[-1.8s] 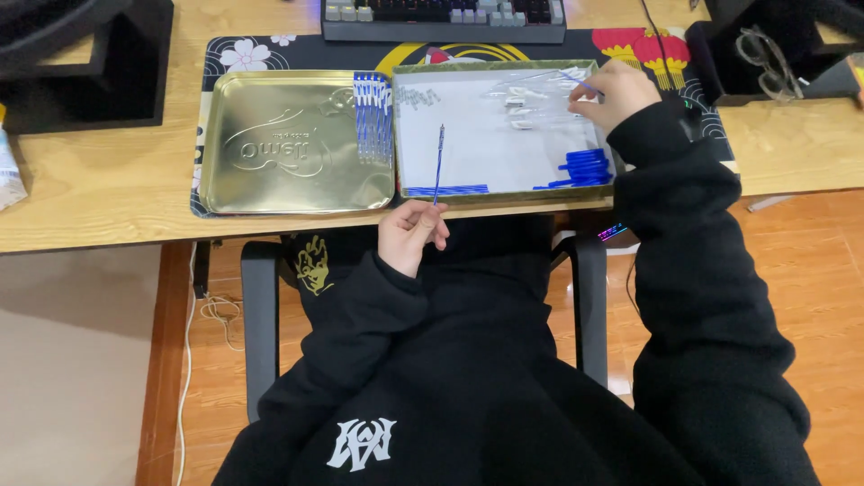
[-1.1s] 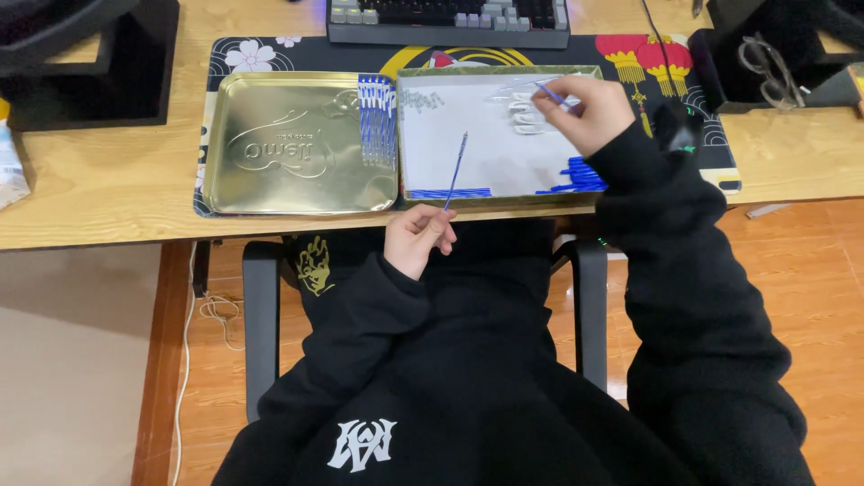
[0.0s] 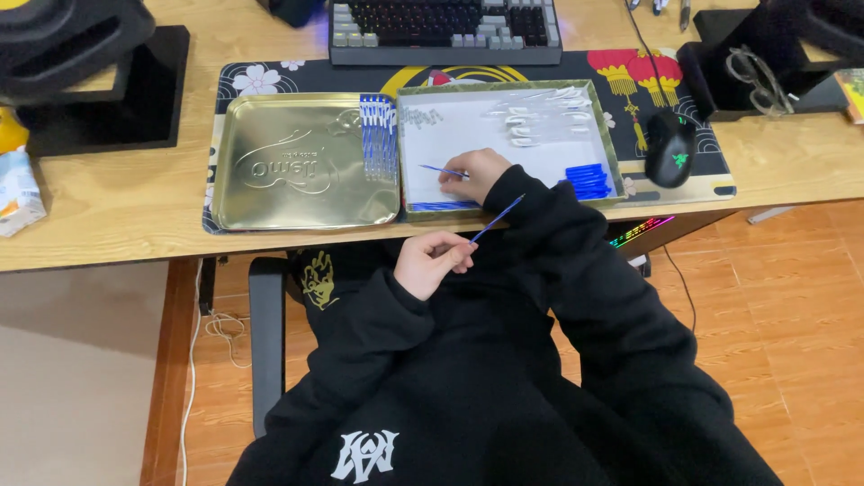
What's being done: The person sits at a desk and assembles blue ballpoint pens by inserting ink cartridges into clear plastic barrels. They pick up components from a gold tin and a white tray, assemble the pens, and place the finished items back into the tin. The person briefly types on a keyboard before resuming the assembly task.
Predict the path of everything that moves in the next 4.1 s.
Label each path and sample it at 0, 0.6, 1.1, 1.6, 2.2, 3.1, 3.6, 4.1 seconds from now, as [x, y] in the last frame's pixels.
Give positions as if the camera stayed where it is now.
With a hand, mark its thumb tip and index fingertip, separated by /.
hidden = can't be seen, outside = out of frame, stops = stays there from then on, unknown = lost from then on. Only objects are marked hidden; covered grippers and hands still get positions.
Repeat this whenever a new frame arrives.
blue ink refill: [444, 170] [414, 173] [436, 159] [435, 58] [461, 156] [439, 185] [635, 62] [671, 122]
blue ink refill: [497, 219] [439, 183] [437, 172] [438, 73] [448, 167] [433, 203] hidden hidden
left hand: [471, 246]/[473, 245] [430, 217]/[445, 214] [425, 213]/[450, 224] [436, 223]/[459, 238] [478, 253]/[486, 274] [483, 267]/[491, 282] [484, 269]/[493, 282] [432, 245]/[440, 251]
right hand: [442, 189]/[443, 180] [420, 189]/[408, 186] [445, 189]/[451, 187] [437, 85]/[442, 82] [466, 173]/[471, 169] [440, 205]/[439, 194] [623, 68]/[614, 87] [652, 133]/[679, 118]

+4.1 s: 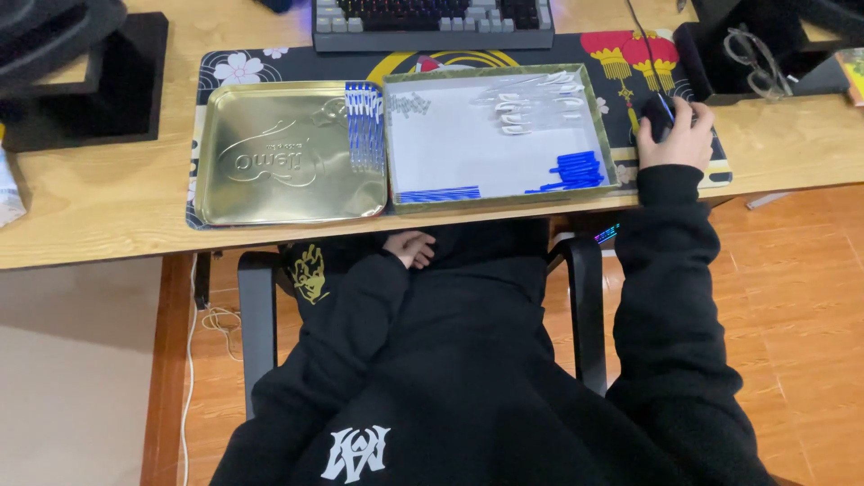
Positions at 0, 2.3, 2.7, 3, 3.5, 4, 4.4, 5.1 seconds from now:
blue ink refill: [666, 107] hidden hidden hidden hidden outside outside outside
left hand: [425, 236]/[434, 241] [387, 4]/outside [380, 1]/outside [383, 6]/outside [390, 17]/outside [389, 18]/outside [360, 34]/outside [369, 20]/outside

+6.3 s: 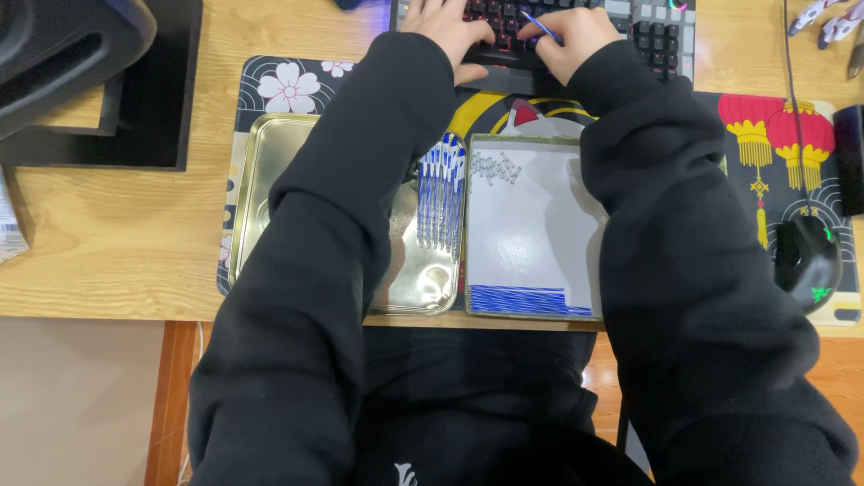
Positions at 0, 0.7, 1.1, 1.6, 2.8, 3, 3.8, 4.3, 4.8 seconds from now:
blue ink refill: [540, 26] [547, 40] [568, 24] [585, 19] [539, 34] [567, 28] [613, 19] [616, 18] [619, 12]
left hand: [485, 68]/[487, 34] [479, 71]/outside [472, 66]/[467, 20] [474, 62]/[466, 16] [477, 57]/[470, 21] [481, 53]/[467, 14] [444, 51]/[429, 36] [424, 58]/[422, 5] [454, 23]/[431, 19]
right hand: [542, 33]/[525, 34] [545, 46]/[527, 45] [568, 31]/[556, 23] [582, 26]/[569, 23] [531, 41]/[541, 10] [567, 34]/[576, 8] [619, 28]/[627, 16] [619, 31]/[628, 13] [623, 24]/[631, 13]

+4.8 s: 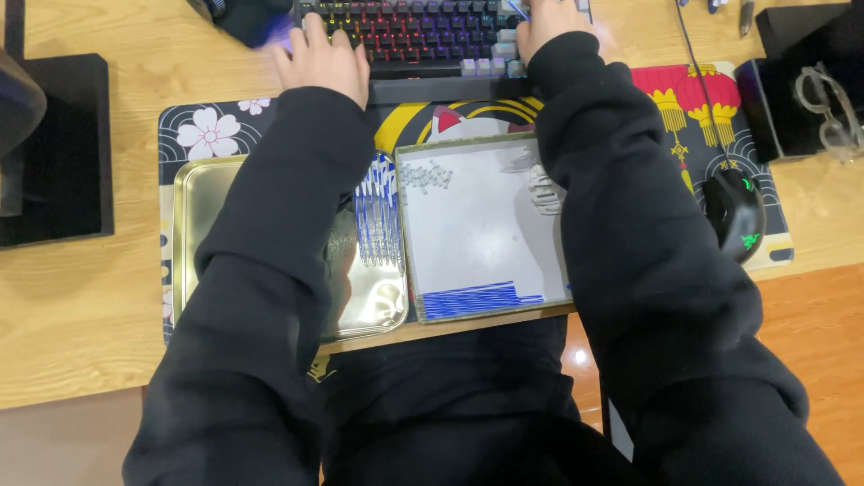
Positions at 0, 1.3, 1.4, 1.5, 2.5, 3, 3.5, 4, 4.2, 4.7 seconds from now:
blue ink refill: [518, 11] [602, 232] [600, 230] [585, 233] [553, 283] [547, 382] [588, 413] [568, 443] [570, 445] [569, 427]
clear pen barrel with white clip: hidden hidden hidden hidden [403, 235] [512, 363] [493, 365] [485, 370] stops
blue pen plunger: hidden hidden hidden hidden [412, 191] [519, 333] [463, 332] [450, 335] [452, 337] [460, 353]
left hand: [360, 46]/[338, 46] [492, 292]/[478, 281] [483, 298]/[471, 287] [445, 293]/[440, 279] [393, 294]/[389, 281] [501, 366]/[509, 349] [497, 360]/[493, 339] [492, 360]/[488, 341] [492, 361]/[488, 343] [496, 370]/[489, 351]
right hand: [524, 21]/[530, 10] [616, 247]/[602, 225] [614, 244]/[600, 226] [597, 246]/[586, 231] [556, 303]/[539, 290] [508, 380]/[516, 382] [531, 387]/[514, 384] [520, 413]/[506, 405] [520, 416]/[506, 407] [522, 400]/[507, 396]

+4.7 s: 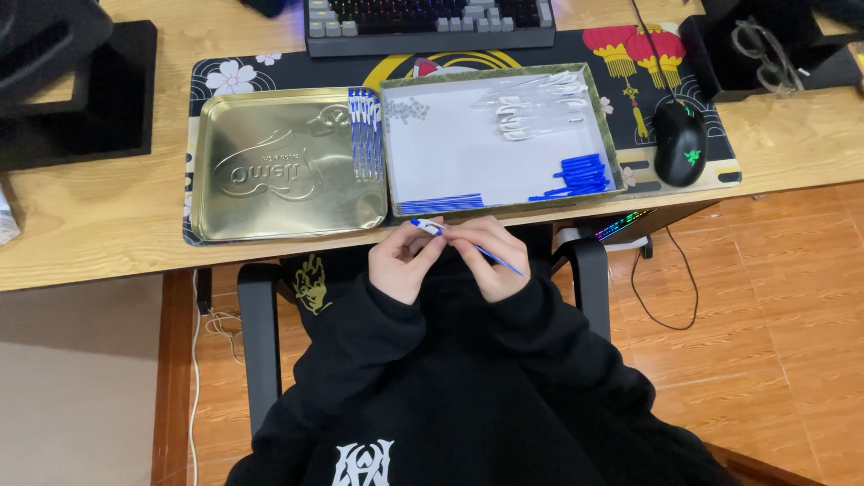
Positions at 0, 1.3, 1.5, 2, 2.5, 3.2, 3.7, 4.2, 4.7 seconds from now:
blue ink refill: [497, 259] [568, 207] [625, 168] [604, 175] [603, 175] [535, 221] [586, 137] [573, 42] [549, 62]
clear pen barrel with white clip: [432, 229] [462, 246] [458, 240] [456, 237] [452, 238] [494, 224] [529, 127] [557, 61] [557, 86]
blue pen plunger: [416, 223] [537, 198] [602, 153] [584, 166] [581, 161] hidden hidden hidden hidden
left hand: [446, 238]/[440, 222] [465, 252]/[466, 243] [460, 249]/[461, 238] [460, 248]/[459, 236] [455, 245]/[456, 235] [434, 236]/[442, 227] [452, 248]/[462, 248] stops
right hand: [457, 237]/[446, 235] [541, 197]/[536, 190] [599, 153]/[600, 141] [589, 175]/[588, 168] [589, 183]/[586, 171] [507, 228]/[503, 211] [511, 135]/[506, 120] [551, 55]/[550, 26] [549, 77]/[553, 73]

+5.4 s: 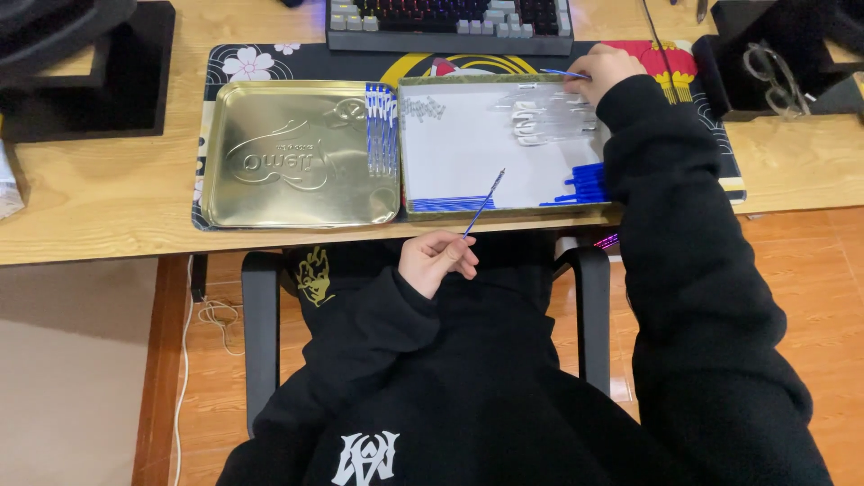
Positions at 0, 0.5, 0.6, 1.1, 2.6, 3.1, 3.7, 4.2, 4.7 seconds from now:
blue ink refill: [563, 73] [504, 159] [497, 165] [492, 88] [439, 187] [441, 191] [515, 163] [547, 200] [545, 203]
blue ink refill: [485, 203] [458, 189] [455, 190] [464, 190] [439, 202] [436, 204] hidden hidden hidden
blue ballpoint pen: hidden hidden hidden hidden [369, 130] [369, 130] [369, 130] [364, 125] [472, 199]
left hand: [465, 241]/[474, 244] [450, 231]/[462, 231] [449, 231]/[461, 230] [453, 232]/[464, 233] [429, 221]/[450, 221] [433, 226]/[453, 228] [374, 177]/[378, 171] [362, 167]/[355, 159] [428, 224]/[431, 211]
right hand: [563, 83]/[572, 78] [483, 155]/[470, 155] [466, 172]/[457, 169] [480, 94]/[488, 103] [436, 193]/[439, 190] [437, 196]/[432, 192] [505, 174]/[491, 191] [536, 206]/[512, 213] [526, 207]/[522, 182]

